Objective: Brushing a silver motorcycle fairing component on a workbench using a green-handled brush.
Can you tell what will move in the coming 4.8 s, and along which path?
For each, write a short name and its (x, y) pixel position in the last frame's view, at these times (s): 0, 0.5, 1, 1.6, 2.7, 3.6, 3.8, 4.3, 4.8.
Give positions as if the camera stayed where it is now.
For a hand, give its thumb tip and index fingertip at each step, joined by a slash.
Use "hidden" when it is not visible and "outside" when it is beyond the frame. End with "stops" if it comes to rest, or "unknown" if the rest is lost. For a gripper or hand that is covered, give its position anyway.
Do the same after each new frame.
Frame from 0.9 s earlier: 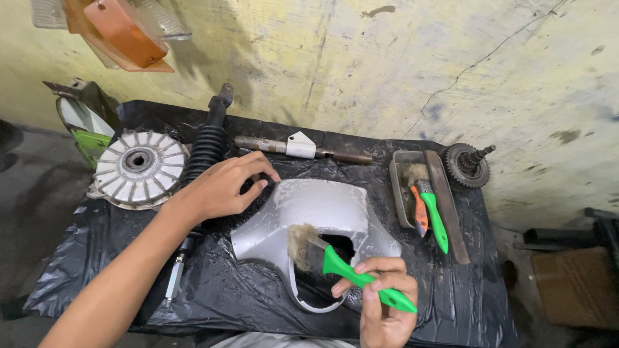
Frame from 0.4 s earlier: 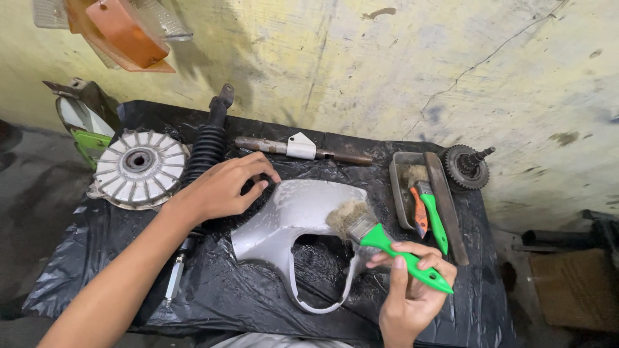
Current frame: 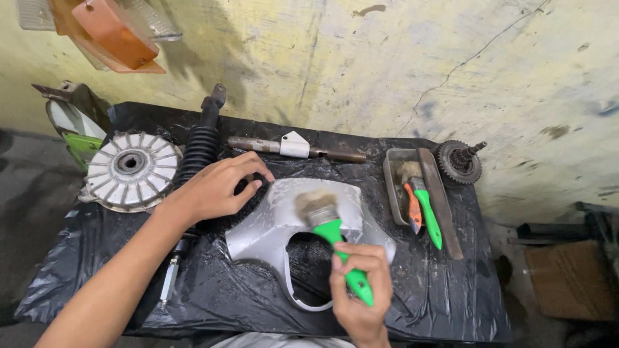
green-handled paintbrush: (335, 242) (290, 236) (328, 206) (359, 182) (377, 180) (364, 183) (369, 187) (382, 182) (388, 185)
right hand: (336, 260)/(341, 271) (294, 259)/(300, 265) (333, 223)/(338, 230) (376, 170)/(393, 160) (402, 169)/(413, 166) (383, 175)/(396, 169) (389, 175)/(401, 171) (404, 169)/(416, 165) (409, 172)/(421, 169)

